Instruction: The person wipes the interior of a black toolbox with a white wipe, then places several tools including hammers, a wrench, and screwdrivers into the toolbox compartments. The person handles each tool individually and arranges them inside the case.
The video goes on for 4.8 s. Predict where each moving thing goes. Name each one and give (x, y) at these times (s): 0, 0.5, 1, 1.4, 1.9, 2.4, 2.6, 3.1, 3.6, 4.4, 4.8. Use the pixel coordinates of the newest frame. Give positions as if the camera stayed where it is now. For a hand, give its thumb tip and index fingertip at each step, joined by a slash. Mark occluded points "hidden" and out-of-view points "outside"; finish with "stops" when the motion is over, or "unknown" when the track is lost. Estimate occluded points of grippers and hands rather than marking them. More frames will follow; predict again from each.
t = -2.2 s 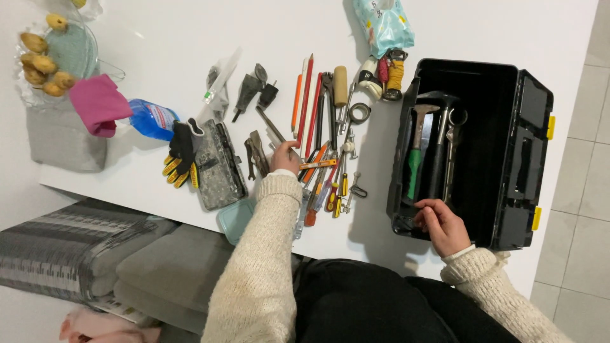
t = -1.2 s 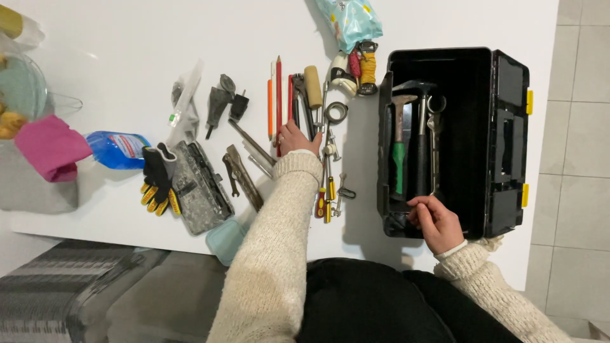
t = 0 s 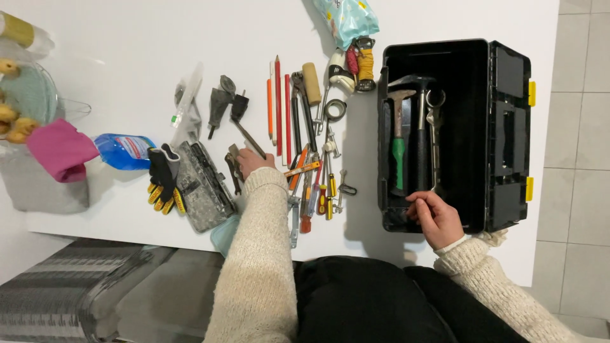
thin dark metal file: (251, 140) (256, 143) (257, 147) (357, 177) (401, 190) (437, 150) (408, 143) (387, 140) (387, 139) hidden hidden
black electrical plug: (239, 106) (239, 106) (251, 100) (257, 70) stops
left hand: (268, 157)/(252, 155) (277, 159)/(268, 163) (266, 168)/(266, 164) (332, 205)/(337, 193) (352, 179)/(368, 179) (355, 193)/(365, 198) (346, 195)/(356, 198) (340, 203)/(348, 202) (343, 203)/(350, 202) (339, 213)/(345, 211) (314, 208)/(316, 204)
right hand: (420, 201)/(408, 199) (420, 201)/(409, 200) (413, 205)/(404, 202) (398, 210)/(387, 194) (426, 206)/(429, 197) (419, 176)/(428, 176) (402, 169)/(409, 167) (383, 163)/(389, 161) (384, 158)/(389, 159) (388, 161)/(389, 150) (387, 164)/(390, 151)

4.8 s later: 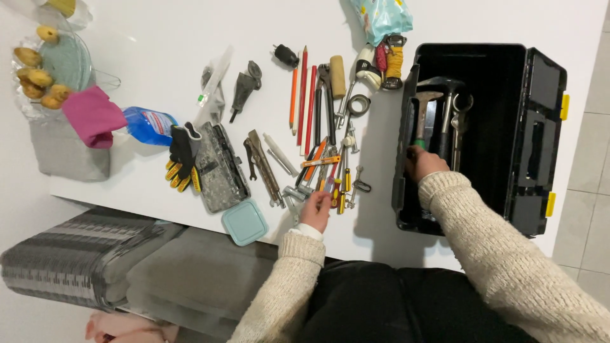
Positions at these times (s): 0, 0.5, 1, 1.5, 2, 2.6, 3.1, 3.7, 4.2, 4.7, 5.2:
flat steel chisel: (266, 168) (266, 168) (267, 163) (269, 166) (269, 164) (347, 152) (419, 175) (433, 161) (413, 150) (408, 147) (408, 147)
left hand: (329, 199)/(331, 196) (280, 182)/(270, 172) (275, 173)/(264, 171) (276, 174)/(266, 175) (273, 170)/(265, 168) (352, 170)/(339, 155) (417, 196)/(406, 172) (403, 194)/(395, 181) (402, 200)/(396, 186) stops
right hand: (407, 163)/(411, 150) (422, 195)/(419, 186) (465, 197)/(454, 190) (460, 198)/(450, 192) (457, 196)/(447, 190) (432, 204)/(426, 197) (404, 219)/(409, 214) (425, 187)/(434, 187) (408, 169)/(417, 170) (413, 166)/(416, 161) (407, 187)/(400, 175)

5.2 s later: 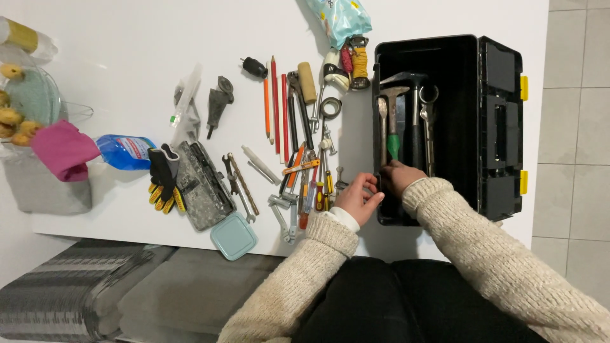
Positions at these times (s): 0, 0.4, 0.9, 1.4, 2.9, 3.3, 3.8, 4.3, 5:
long red carpenter pencil: (275, 105) (275, 105) (275, 105) (275, 105) (352, 125) (391, 135) (408, 143) stops
left hand: (382, 195)/(374, 182) (382, 195)/(374, 184) (332, 189)/(330, 201) (283, 155)/(276, 154) (354, 194)/(349, 191) (397, 217)/(390, 210) (386, 209)/(385, 208) stops
right hand: (388, 181)/(381, 170) (394, 181)/(394, 171) (391, 194)/(385, 185) (397, 189)/(389, 185) (390, 195)/(383, 190) (395, 194)/(399, 189) (405, 186)/(416, 184) (401, 184)/(415, 177) (410, 196)/(410, 196)

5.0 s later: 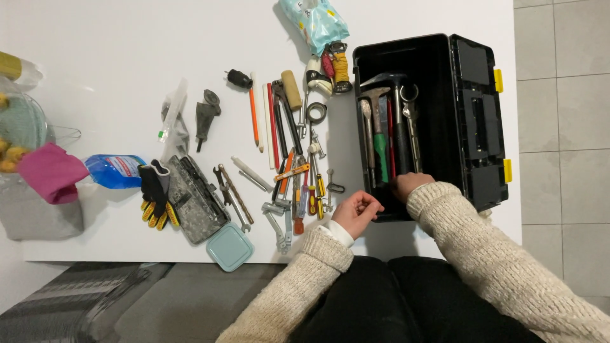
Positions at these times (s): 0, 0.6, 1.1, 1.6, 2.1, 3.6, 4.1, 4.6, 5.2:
red carpenter pencil: (273, 127) (273, 127) (273, 127) (273, 127) (273, 127) (368, 167) (402, 144) (392, 140) (393, 141)
left hand: (377, 205)/(378, 206) (377, 205)/(378, 206) (359, 195)/(360, 197) (299, 174)/(297, 176) (282, 162)/(275, 162) (337, 150)/(334, 136) (342, 170)/(346, 167) (331, 179)/(339, 178) (334, 180)/(340, 178)
right hand: (402, 192)/(402, 192) (406, 195)/(407, 199) (406, 198)/(409, 201) (395, 187)/(396, 180) (396, 198)/(393, 191) (400, 189)/(404, 182) (402, 181)/(409, 181) (398, 174)/(406, 176) (393, 176)/(395, 167)

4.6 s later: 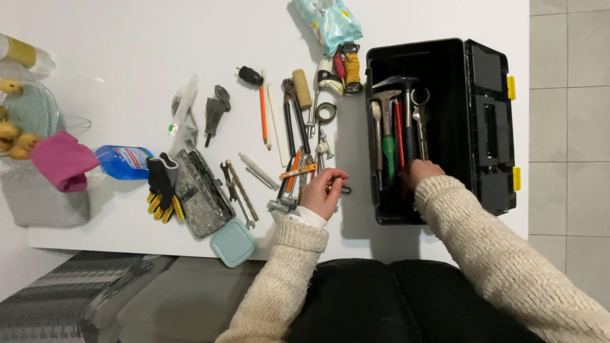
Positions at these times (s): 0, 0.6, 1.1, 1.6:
right hand: (404, 176)/(412, 179) (399, 179)/(401, 170) (411, 153)/(399, 141) (412, 155)/(398, 140)

